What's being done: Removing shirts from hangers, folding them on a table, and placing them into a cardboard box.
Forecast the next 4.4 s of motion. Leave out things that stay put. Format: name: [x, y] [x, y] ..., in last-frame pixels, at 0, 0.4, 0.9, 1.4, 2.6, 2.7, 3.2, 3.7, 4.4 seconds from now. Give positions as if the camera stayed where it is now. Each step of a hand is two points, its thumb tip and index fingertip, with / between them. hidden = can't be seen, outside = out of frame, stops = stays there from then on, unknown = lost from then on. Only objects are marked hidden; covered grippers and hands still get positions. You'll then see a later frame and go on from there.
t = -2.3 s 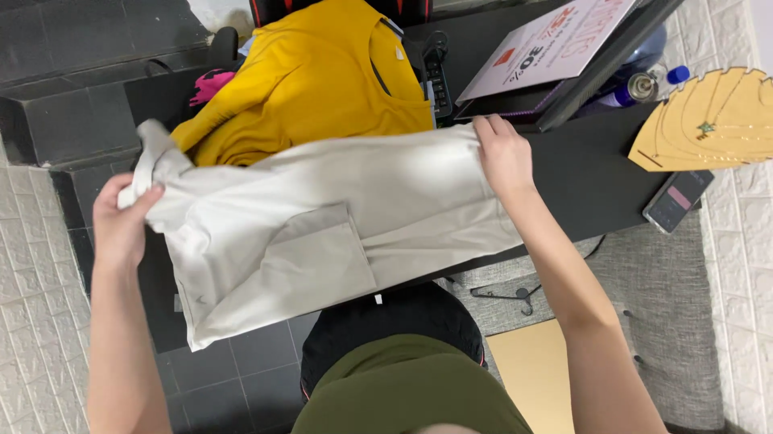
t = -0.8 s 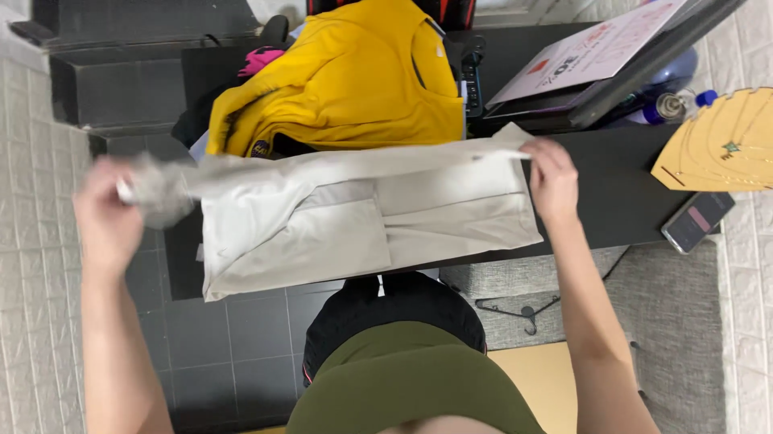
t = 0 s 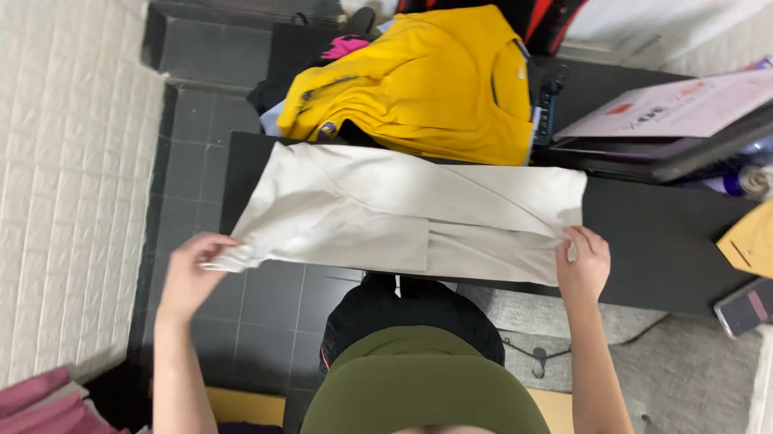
white T-shirt: [411, 217] [409, 217] [399, 217] [418, 213] [421, 210] [421, 210] [420, 213] [402, 210] [386, 204]
left hand: [239, 262]/[242, 243] [282, 276]/[293, 276] [284, 245]/[288, 241] [354, 166]/[341, 152] [310, 160]/[310, 139] [346, 172]/[345, 148] [419, 240]/[425, 194] [514, 179]/[499, 176] [418, 195]/[417, 175]
right hand: [569, 241]/[566, 231] [338, 278]/[333, 241] [308, 276]/[293, 258] [415, 173]/[427, 168] [455, 198]/[464, 188] [496, 195]/[509, 193] [537, 221]/[561, 228] [482, 217]/[496, 194] [412, 248]/[417, 226]

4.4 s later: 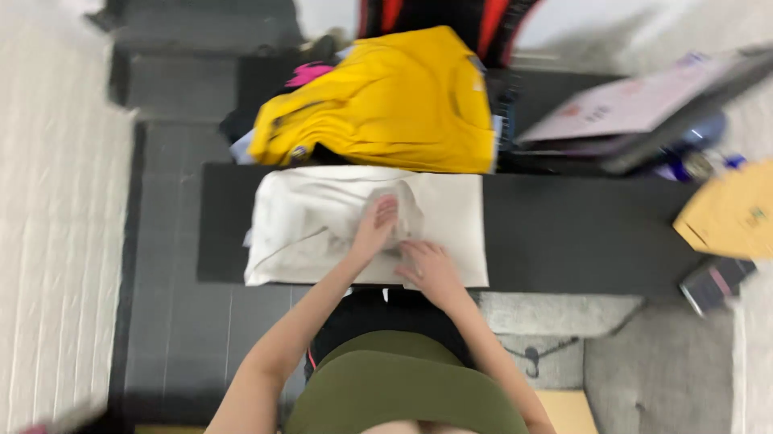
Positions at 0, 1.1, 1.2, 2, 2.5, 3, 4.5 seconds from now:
white T-shirt: [366, 227] [361, 250] [379, 244] [452, 231] [480, 243] [478, 256] outside
left hand: [396, 216]/[393, 196] [308, 282]/[298, 270] [342, 285]/[332, 265] [441, 219]/[458, 195] [427, 240]/[417, 225] [459, 259]/[425, 237] outside
right hand: [394, 267]/[398, 245] [301, 200]/[284, 199] [331, 187]/[312, 186] [462, 255]/[449, 236] [503, 267]/[493, 258] [484, 272]/[504, 271] outside

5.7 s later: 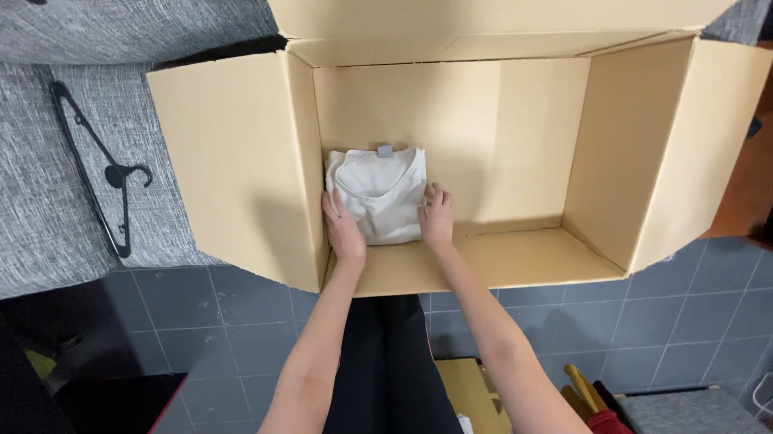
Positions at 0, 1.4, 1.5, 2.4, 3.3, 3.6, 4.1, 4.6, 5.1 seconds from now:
white T-shirt: [377, 195] [378, 216] stops
left hand: [348, 220]/[332, 190] outside outside outside outside outside outside outside outside
right hand: [421, 208]/[434, 186] [325, 338]/[315, 333] [292, 350]/[282, 345] outside outside outside outside outside outside

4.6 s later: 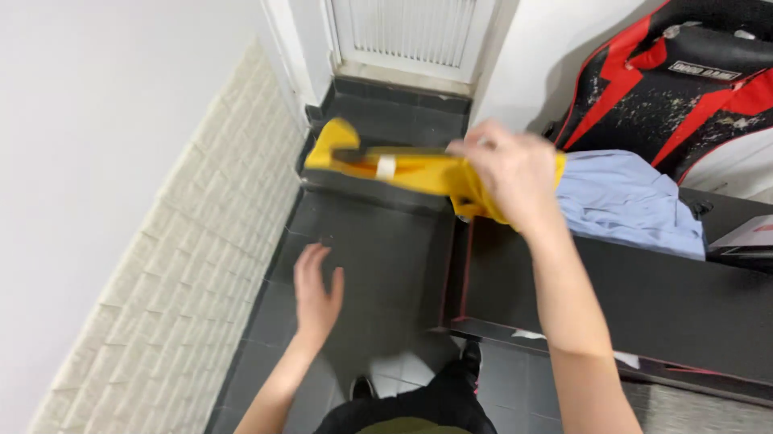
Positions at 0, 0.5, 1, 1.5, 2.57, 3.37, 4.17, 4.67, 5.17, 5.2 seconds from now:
yellow T-shirt: [429, 175] [265, 308] [307, 340] [347, 314] outside outside outside outside outside outside
black plastic hanger: [393, 154] [303, 266] [343, 267] [445, 223] outside outside outside outside stops
left hand: [336, 270]/[327, 249] [225, 276]/[226, 270] [263, 242]/[272, 237] [304, 247]/[315, 249] outside outside unknown
right hand: [472, 148]/[457, 152] [364, 282]/[355, 273] [344, 275]/[351, 281] [466, 266]/[464, 273] outside outside outside outside outside outside

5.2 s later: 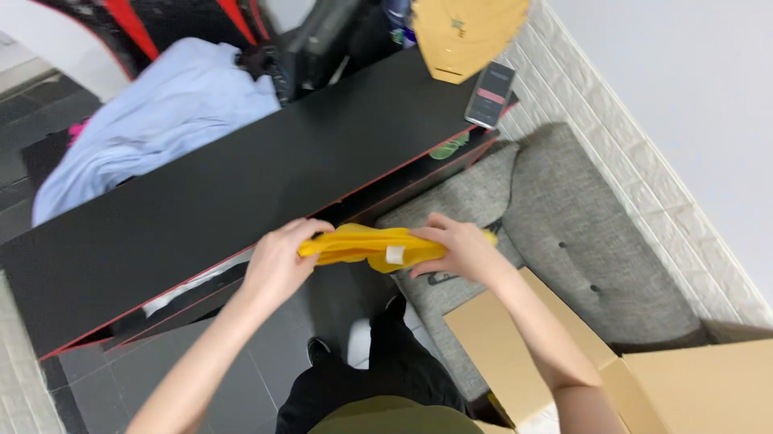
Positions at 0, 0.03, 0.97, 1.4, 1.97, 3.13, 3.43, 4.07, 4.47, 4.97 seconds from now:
yellow T-shirt: [374, 247] [370, 250] [167, 365] [179, 241] [104, 58] [178, 194] [170, 199] [198, 197] [195, 191] [200, 209]
left hand: [316, 254]/[332, 232] [306, 255]/[320, 233] [67, 321]/[95, 295] [25, 118]/[9, 81] unknown
right hand: [414, 265]/[411, 235] [411, 268]/[407, 239] [262, 377]/[257, 360] [344, 239]/[321, 201] [212, 178]/[228, 172] [258, 151]/[271, 124] [266, 163]/[277, 136] [287, 133]/[296, 107] [346, 189]/[354, 189] [346, 198]/[351, 197]

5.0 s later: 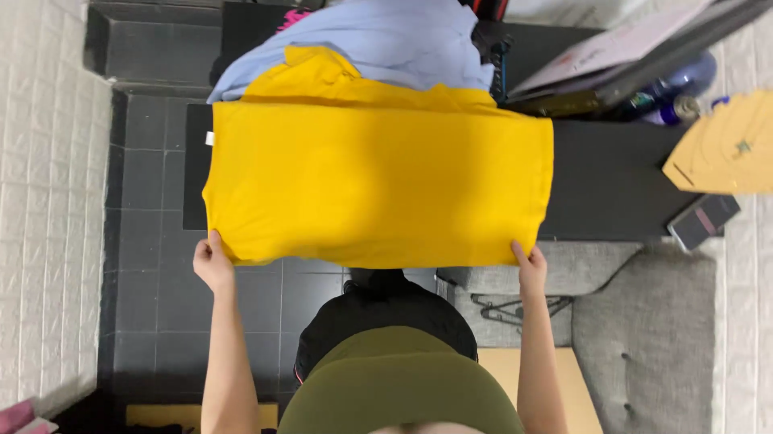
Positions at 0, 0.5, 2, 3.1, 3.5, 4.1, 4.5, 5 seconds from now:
yellow T-shirt: [378, 175] [374, 183] [388, 154] [372, 152] [359, 151] [366, 145] [380, 147] [383, 150]
left hand: [213, 231]/[222, 245] [259, 276]/[262, 275] [229, 131]/[240, 131] [232, 222]/[227, 229] [234, 226]/[223, 229] [225, 228]/[217, 238] [242, 236]/[237, 227] [250, 233]/[257, 229]
right hand: [514, 243]/[515, 242] [492, 273]/[495, 270] [521, 185]/[530, 172] [342, 150]/[341, 146] [252, 118]/[236, 105] [361, 191]/[352, 194] [386, 223]/[379, 209] [470, 197]/[490, 172]

